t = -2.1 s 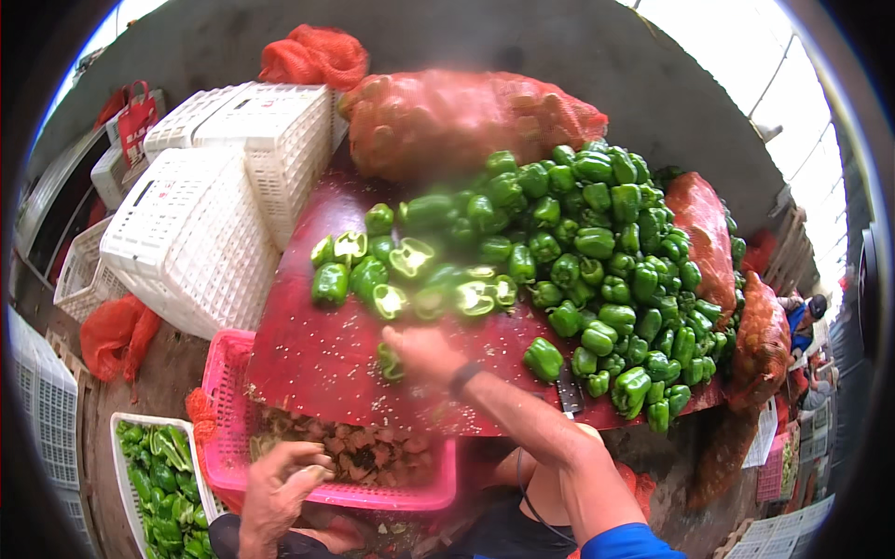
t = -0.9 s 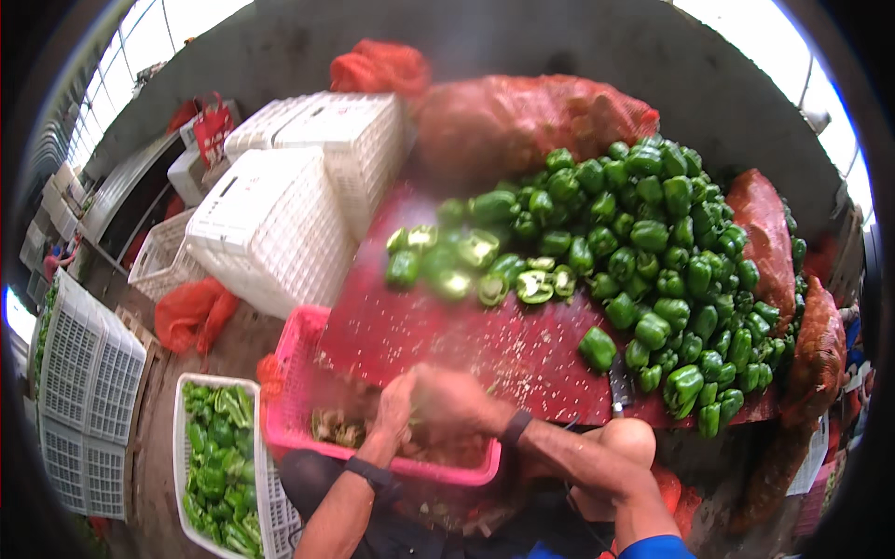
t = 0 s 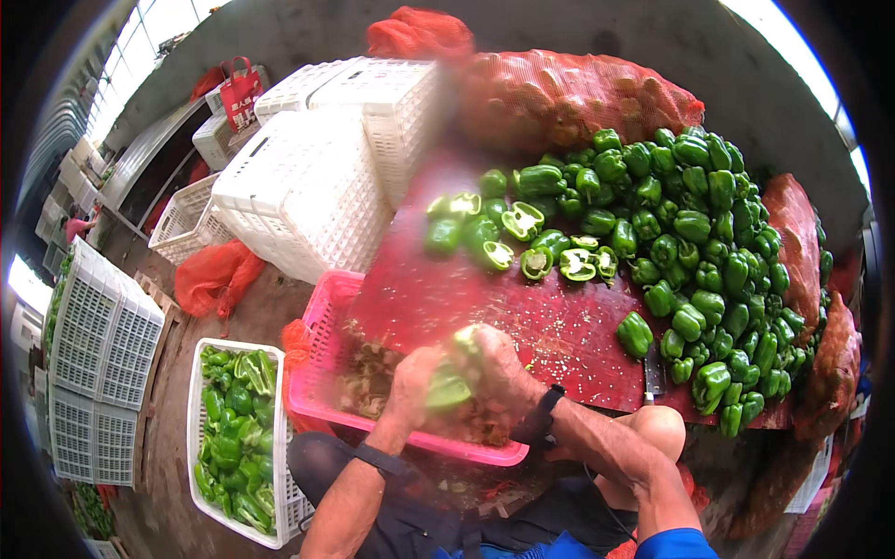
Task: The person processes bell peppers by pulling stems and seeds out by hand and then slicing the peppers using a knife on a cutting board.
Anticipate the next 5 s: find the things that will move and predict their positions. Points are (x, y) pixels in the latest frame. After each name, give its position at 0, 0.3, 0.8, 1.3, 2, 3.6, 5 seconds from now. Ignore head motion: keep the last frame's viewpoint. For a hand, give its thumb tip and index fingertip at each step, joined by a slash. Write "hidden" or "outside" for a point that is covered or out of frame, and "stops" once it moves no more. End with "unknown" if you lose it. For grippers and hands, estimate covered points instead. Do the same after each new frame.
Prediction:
green pepper half: (449, 383) (413, 378) (427, 407) (439, 408) (444, 420) hidden hidden
green pepper half: (496, 254) (496, 254) (499, 252) (461, 338) (432, 373) hidden hidden
large green pepper half: (443, 235) (443, 235) (443, 235) (443, 235) (443, 235) (443, 235) (462, 369)
left hand: (432, 352)/(438, 353) (393, 344)/(406, 345) (418, 365)/(426, 369) (438, 364)/(440, 364) (440, 369)/(442, 358) (217, 387)/(215, 372) (449, 336)/(456, 334)
right hand: (456, 355)/(463, 347) (485, 322)/(492, 319) (498, 245)/(510, 246) (464, 337)/(471, 324) (440, 378)/(447, 367) (450, 369)/(450, 367) (463, 344)/(463, 335)

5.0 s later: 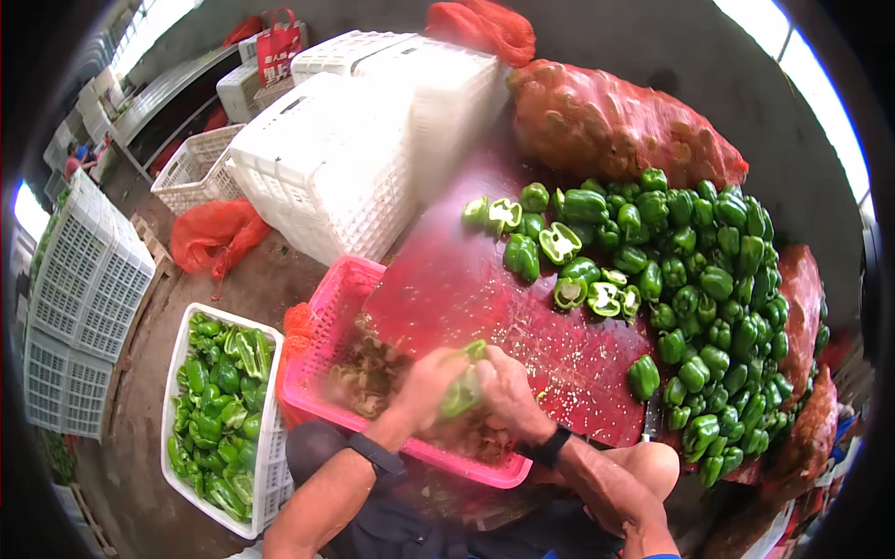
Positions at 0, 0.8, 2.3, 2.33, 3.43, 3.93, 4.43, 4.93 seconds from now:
large green pepper half: (463, 384) (450, 388) (450, 400) (446, 397) hidden hidden hidden hidden
green pepper half: (569, 292) (569, 292) (569, 292) (569, 292) (552, 314) (452, 410) (462, 412) (473, 413)
left hand: (464, 353)/(469, 351) (450, 356)/(459, 353) (421, 378)/(432, 376) (415, 378)/(425, 376) (332, 400)/(339, 379) (447, 375)/(464, 377) (468, 379)/(481, 385) (466, 387)/(471, 386)
right hand: (476, 364)/(476, 353) (488, 367)/(486, 360) (453, 383)/(454, 378) (461, 369)/(461, 370) (548, 306)/(556, 307) (460, 409)/(462, 388) (470, 402)/(478, 388) (492, 408)/(476, 391)

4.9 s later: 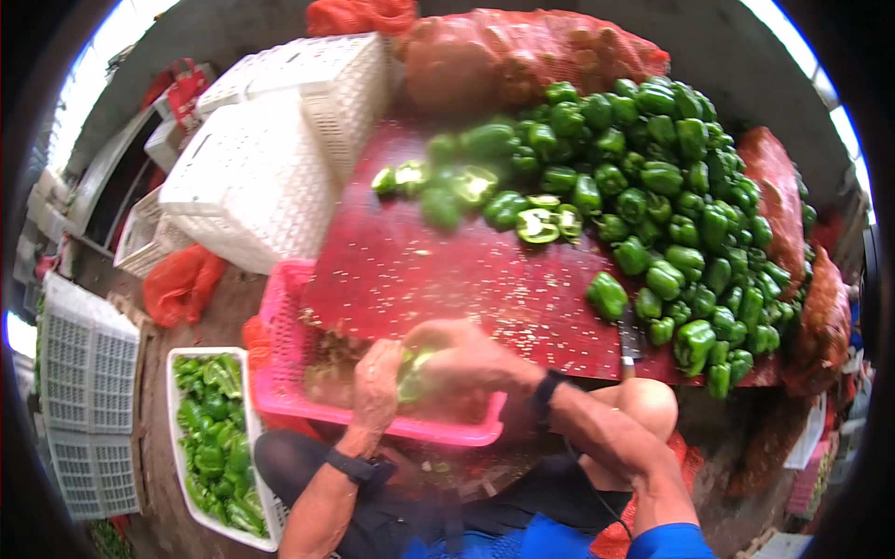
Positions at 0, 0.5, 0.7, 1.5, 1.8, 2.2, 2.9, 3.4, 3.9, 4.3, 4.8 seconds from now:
green pepper half: (413, 375) (370, 387) (384, 394) (422, 401) (408, 408) (406, 415) (369, 434) (353, 426) hidden hidden hidden
green pepper half: (537, 225) (537, 225) (533, 228) (439, 333) (415, 368) (406, 365) (391, 391) (374, 391) (323, 389) hidden hidden
left hand: (401, 350)/(409, 348) (357, 348)/(362, 358) (386, 363)/(384, 360) (419, 348)/(418, 324) (409, 353)/(420, 339) (428, 375)/(422, 346) (398, 422)/(403, 379) (369, 401)/(383, 362) (341, 404)/(322, 376) (211, 420)/(192, 403) (315, 392)/(310, 354)
right hand: (427, 365)/(411, 352) (492, 267)/(493, 265) (542, 220)/(543, 204) (443, 334)/(441, 335) (422, 364)/(428, 353) (411, 377)/(425, 355) (411, 383)/(401, 375) (409, 363)/(413, 348) (397, 365)/(382, 364) (413, 332)/(422, 330) (463, 199)/(468, 196)

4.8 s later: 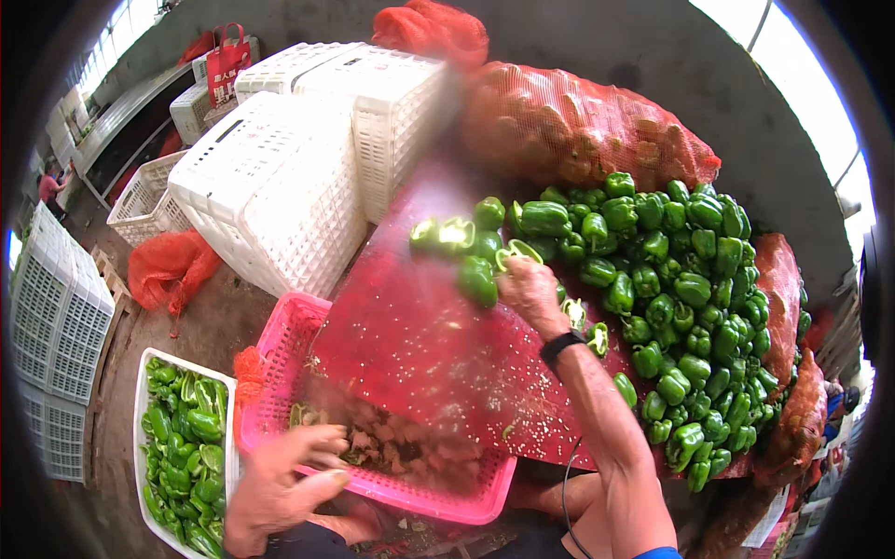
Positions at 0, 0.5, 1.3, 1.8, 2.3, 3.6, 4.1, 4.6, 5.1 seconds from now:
green pepper half: (477, 281) (499, 307) (405, 471) (409, 476) (412, 455) (472, 405) (447, 378) (461, 388) hidden
left hand: (338, 472)/(334, 429) (399, 430)/(396, 404) (390, 401)/(414, 411) (415, 402)/(441, 428) (406, 413)/(428, 408) (414, 414)/(414, 394) (431, 426)/(437, 393) (420, 437)/(420, 428) (392, 488)/(391, 476)
right hand: (505, 273)/(509, 270) (503, 320)/(501, 293) (426, 455)/(414, 436) (427, 471)/(420, 448) (418, 446)/(419, 422) (480, 396)/(475, 374) (439, 399)/(455, 386) (467, 375)/(456, 378) (236, 449)/(233, 441)

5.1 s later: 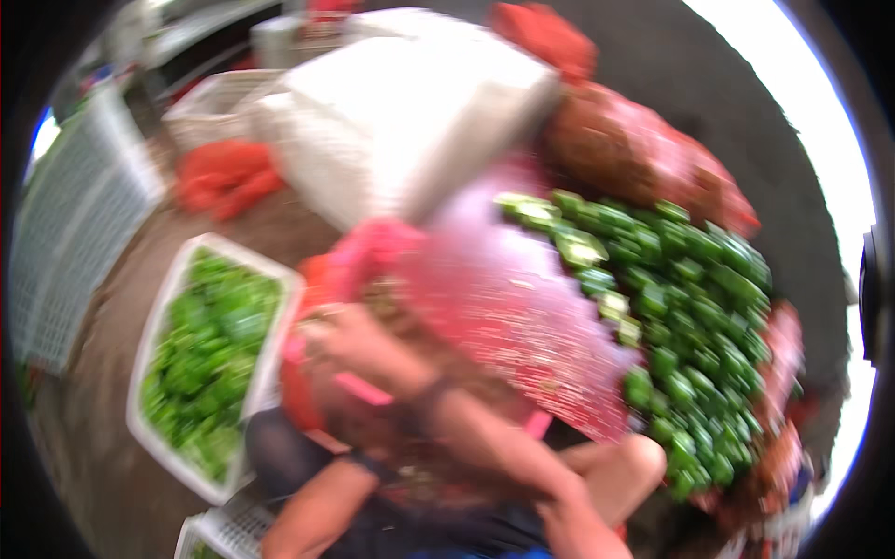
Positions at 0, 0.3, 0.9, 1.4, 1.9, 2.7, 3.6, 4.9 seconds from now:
green pepper half: (628, 333) (628, 333) (617, 346) (512, 373) (495, 386) (496, 383) (490, 380) (492, 374)
green pepper half: (613, 306) (613, 306) (613, 306) (613, 306) (613, 306) (613, 306) (613, 306) (600, 325)
left hand: (438, 419)/(438, 408) (460, 412)/(455, 404) (504, 414)/(503, 398) (495, 347)/(505, 343) (486, 350)/(492, 364) (508, 360)/(496, 359) (506, 363)/(511, 342) (504, 355)/(501, 354)
right hand: (315, 337)/(309, 331) (581, 304)/(575, 308) (620, 339)/(620, 325) (516, 377)/(509, 377) (493, 393)/(497, 379) (500, 377)/(495, 378) (513, 371)/(518, 357) (591, 322)/(597, 317)

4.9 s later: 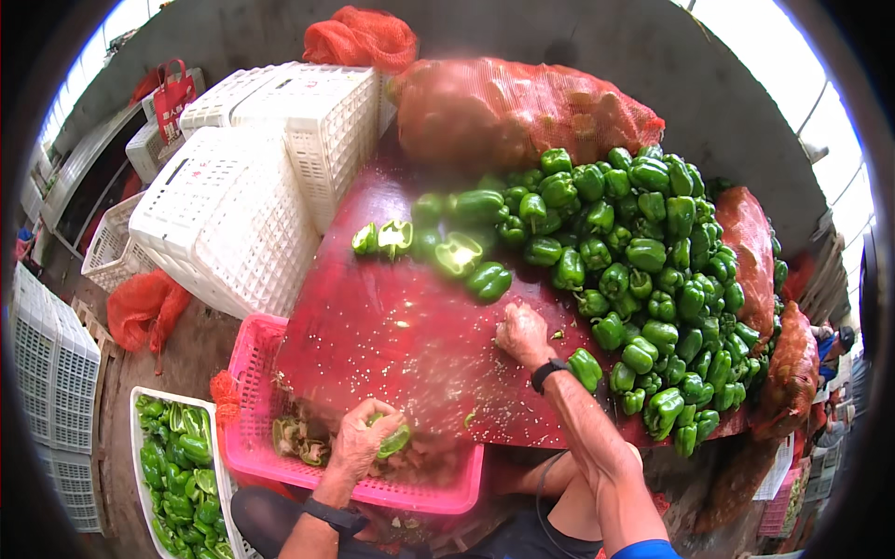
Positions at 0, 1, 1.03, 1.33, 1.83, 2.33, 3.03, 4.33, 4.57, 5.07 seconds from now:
green pepper half: (390, 436) hidden hidden hidden hidden hidden hidden (384, 472) (369, 459) (376, 475)
green pepper half: (506, 320) (391, 439) (389, 438) (383, 447) (385, 443) (376, 441) (378, 442) (363, 427) (401, 380) (364, 444)
left hand: (391, 415)/(390, 413) (378, 420)/(381, 426) (377, 419)/(380, 424) (371, 430)/(378, 429) (373, 425)/(377, 422) (362, 431)/(365, 421) (372, 427)/(375, 422) (368, 413)/(389, 412) (365, 423)/(366, 416) (370, 416)/(383, 399)
right hand: (495, 321)/(500, 312) (397, 435)/(396, 421) (395, 433)/(396, 419) (390, 434)/(389, 438) (392, 428)/(403, 427) (383, 429)/(394, 425) (390, 439)/(397, 429) (375, 442)/(364, 393) (406, 389)/(408, 348) (387, 426)/(372, 405)

